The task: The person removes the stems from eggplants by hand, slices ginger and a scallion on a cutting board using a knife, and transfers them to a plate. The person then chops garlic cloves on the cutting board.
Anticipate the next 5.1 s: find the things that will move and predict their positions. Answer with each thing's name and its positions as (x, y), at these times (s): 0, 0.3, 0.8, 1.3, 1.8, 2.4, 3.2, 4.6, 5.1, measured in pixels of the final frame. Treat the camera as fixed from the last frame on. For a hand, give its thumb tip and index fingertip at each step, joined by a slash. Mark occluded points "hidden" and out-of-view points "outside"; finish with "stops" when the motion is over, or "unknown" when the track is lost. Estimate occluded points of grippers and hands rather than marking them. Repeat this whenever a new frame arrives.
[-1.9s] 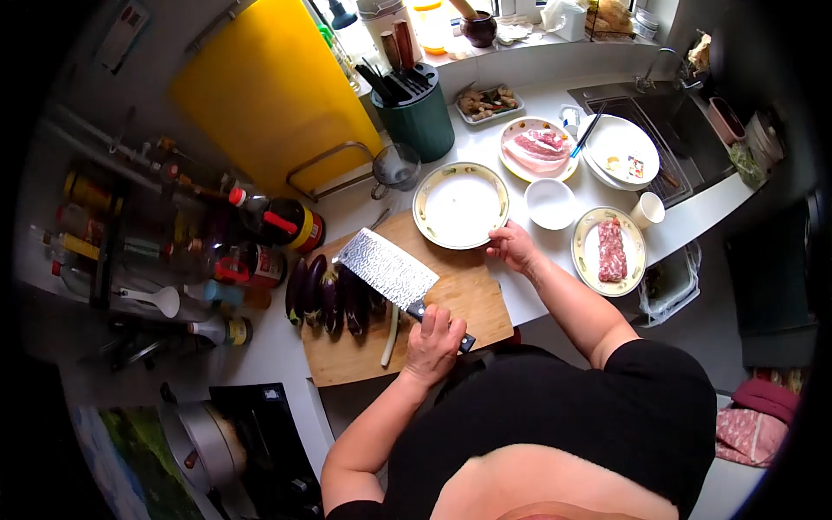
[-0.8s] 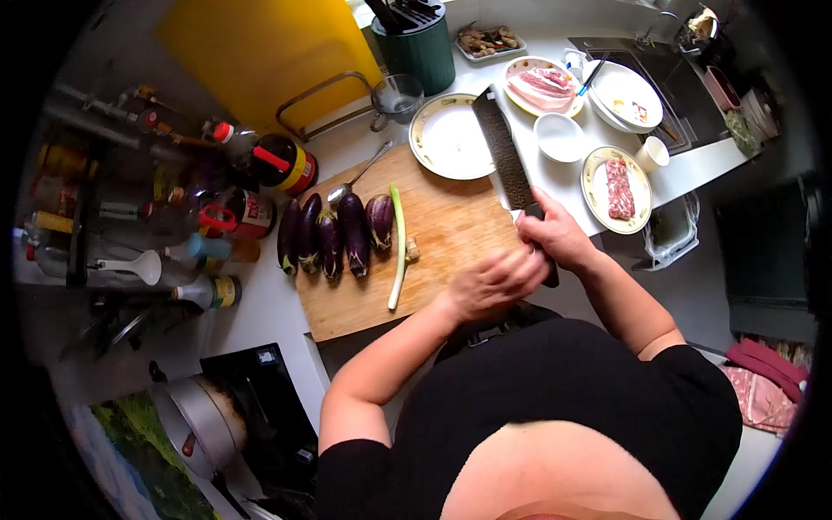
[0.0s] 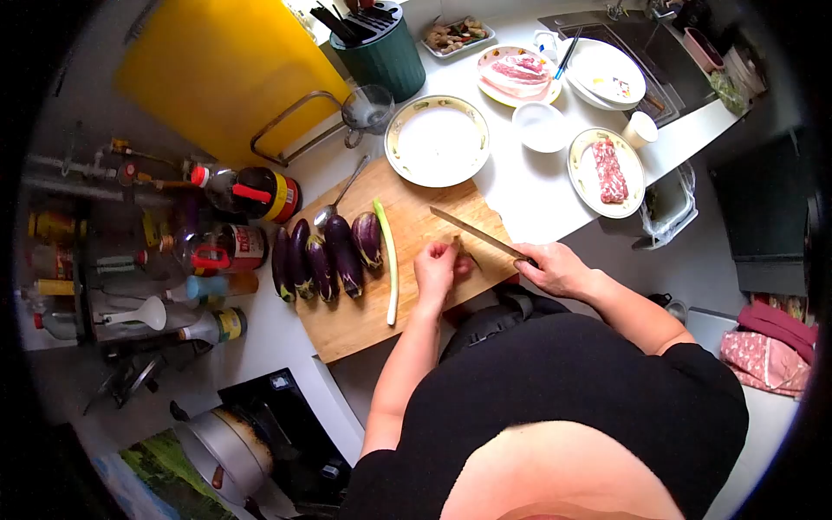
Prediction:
hammered steel cleaver with black handle: (484, 237) (478, 246) (483, 255) (501, 258) (482, 250) (492, 252) (472, 250) (467, 252) (463, 253)
right hand: (520, 266)/(509, 248) (523, 274)/(512, 254) (532, 283)/(521, 257) (551, 283)/(540, 259) (532, 273)/(520, 251) (547, 273)/(533, 253) (524, 268)/(511, 251) (518, 269)/(503, 252) (514, 271)/(498, 253)

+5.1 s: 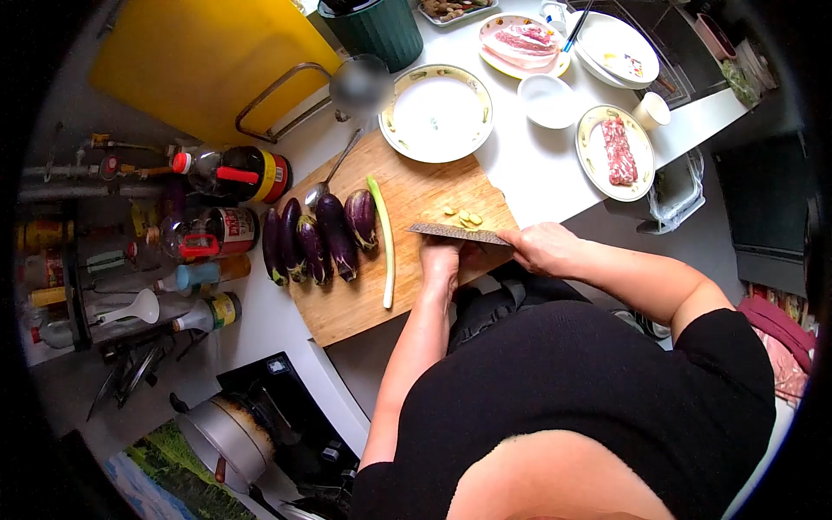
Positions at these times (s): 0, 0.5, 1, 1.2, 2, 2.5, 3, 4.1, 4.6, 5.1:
left hand: (462, 227)/(455, 221) (464, 228)/(457, 222) (462, 229)/(458, 226) (464, 234)/(463, 232) (462, 234)/(465, 241) (461, 234)/(467, 242) (461, 233)/(466, 244) (473, 245)/(462, 247) (469, 254)/(461, 260) (411, 271)/(410, 273)
right hand: (517, 255)/(501, 235) (515, 255)/(500, 237) (524, 259)/(507, 243) (509, 256)/(497, 242) (508, 255)/(491, 238) (510, 257)/(496, 244) (524, 258)/(506, 244) (521, 258)/(511, 247) (520, 262)/(513, 252) (510, 241)/(504, 235)

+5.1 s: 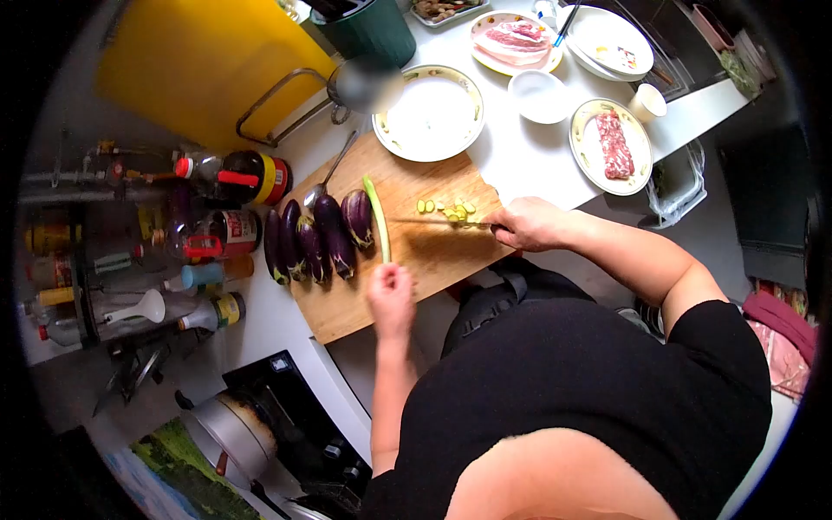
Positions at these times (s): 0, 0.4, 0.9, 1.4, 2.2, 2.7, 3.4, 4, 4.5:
hammered steel cleaver with black handle: (450, 222) (469, 246) (473, 254) (520, 222) (496, 224) (457, 207) (458, 130) (452, 180) (424, 206)
ginger: (455, 212) (455, 212) (455, 212) (455, 212) (452, 212) (435, 193) (414, 121) (402, 130) (402, 130)
scallion stalk: (383, 235) (383, 235) (383, 235) (383, 235) (383, 235) (383, 235) (383, 235) (378, 229) (417, 243)
left hand: (404, 268)/(404, 270) (457, 235)/(456, 242) (582, 191)/(573, 194) (667, 112)/(657, 116) (471, 222)/(423, 188) (441, 193)/(434, 172) (401, 114)/(404, 106) (390, 267)/(379, 264) (431, 264)/(419, 267)
right hand: (502, 236)/(497, 231) (508, 238)/(493, 225) (521, 255)/(507, 243) (559, 258)/(558, 242) (518, 255)/(521, 272) (471, 247)/(476, 266) (481, 158)/(482, 175) (488, 206)/(498, 215) (463, 231)/(462, 218)

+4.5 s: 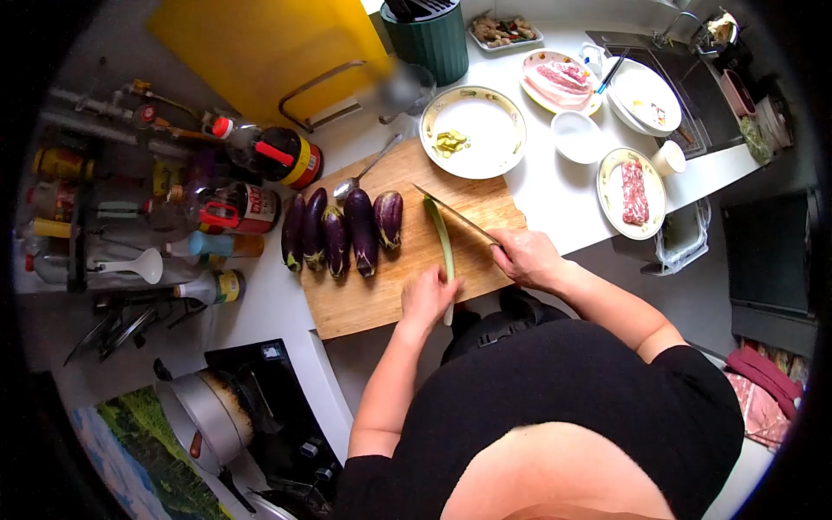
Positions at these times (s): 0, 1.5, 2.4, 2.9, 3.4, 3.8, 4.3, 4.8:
hammered steel cleaver with black handle: (462, 218) (467, 219) (484, 231) (477, 232) (478, 233) (457, 220) (471, 236) (473, 237)
scallion stalk: (446, 253) (506, 250) (515, 255) (515, 255) (514, 256) (518, 258) stops
left hand: (454, 276)/(441, 277) (471, 229)/(482, 240) (473, 229)/(482, 238) (477, 229)/(482, 237) (480, 230)/(480, 233) (490, 233)/(496, 246) (485, 232)/(491, 238) (491, 233)/(495, 245)
right hand: (495, 249)/(494, 236) (513, 237)/(501, 225) (538, 239)/(529, 230) (530, 238)/(523, 229) (528, 237)/(521, 230) (506, 236)/(500, 229) (523, 240)/(522, 236) (524, 244)/(520, 237)

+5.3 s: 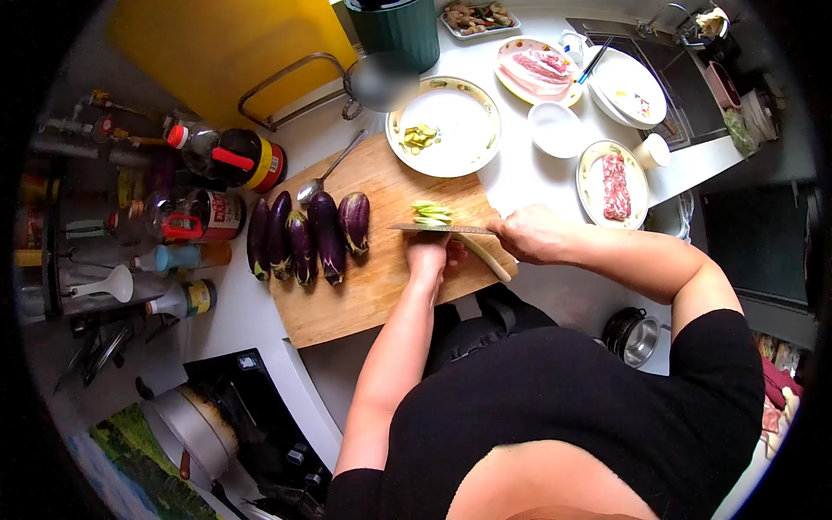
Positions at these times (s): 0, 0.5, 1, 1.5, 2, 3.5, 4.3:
scallion stalk: (481, 252) (480, 255) (478, 256) (480, 257) (487, 262) (464, 260) (415, 250)
left hand: (446, 226)/(452, 231) (449, 226)/(449, 226) (447, 224)/(449, 226) (454, 228)/(455, 234) (465, 238)/(470, 250) (454, 236)/(458, 247) (399, 230)/(398, 241)
right hand: (506, 242)/(504, 234) (502, 242)/(502, 236) (494, 244)/(492, 236) (489, 244)/(490, 238) (506, 253)/(505, 244) (491, 244)/(489, 238) (489, 248)/(489, 244)

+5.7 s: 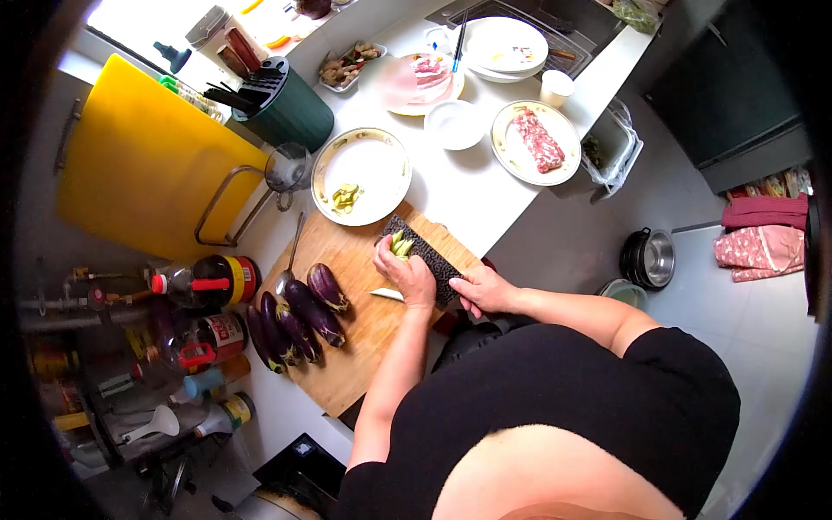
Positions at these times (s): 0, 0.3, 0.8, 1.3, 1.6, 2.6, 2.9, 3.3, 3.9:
hammered steel cleaver with black handle: (429, 264) (421, 237) (401, 180) (420, 164) (414, 170) (428, 260) (422, 280) (421, 273) (408, 272)
scallion stalk: (389, 294) (389, 294) (389, 294) (389, 294) (389, 294) (395, 303) (394, 305) (383, 311) (372, 295)
scallion slices: (402, 246) (399, 217) (366, 172) (380, 193) stops
left hand: (409, 259)/(390, 237) (407, 227)/(382, 207) (374, 170)/(364, 167) (374, 183)/(368, 166) (376, 196)/(378, 165) (389, 302)/(389, 286) (400, 290)/(392, 306) (389, 300)/(386, 311) (371, 295)/(373, 292)
right hand: (451, 281)/(465, 300) (451, 264)/(462, 282) (424, 203)/(431, 219) (449, 190)/(460, 200) (444, 196)/(454, 207) (483, 272)/(490, 264) (472, 284)/(474, 273) (474, 282)/(477, 268) (454, 288)/(433, 266)

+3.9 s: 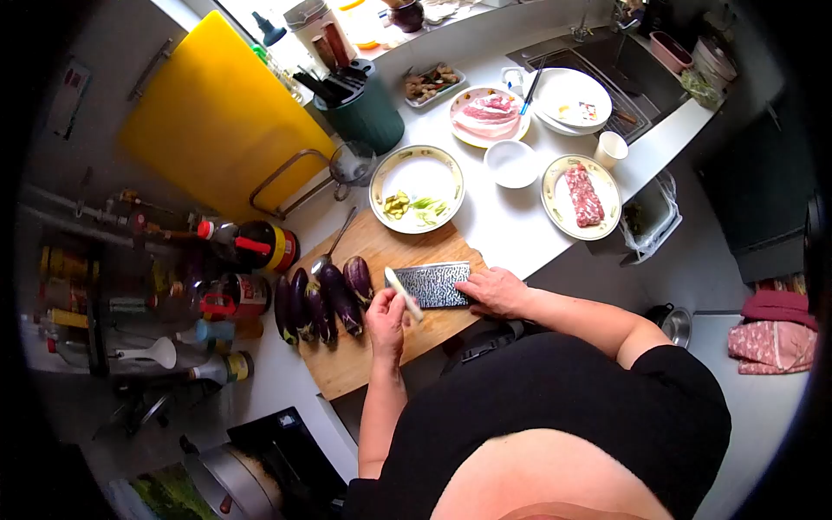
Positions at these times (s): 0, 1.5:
hammered steel cleaver with black handle: (438, 285) (448, 270)
scallion stalk: (403, 292) (447, 158)
left hand: (399, 297)/(402, 295) (420, 179)/(417, 174)
right hand: (474, 311)/(462, 286) (515, 279)/(510, 262)

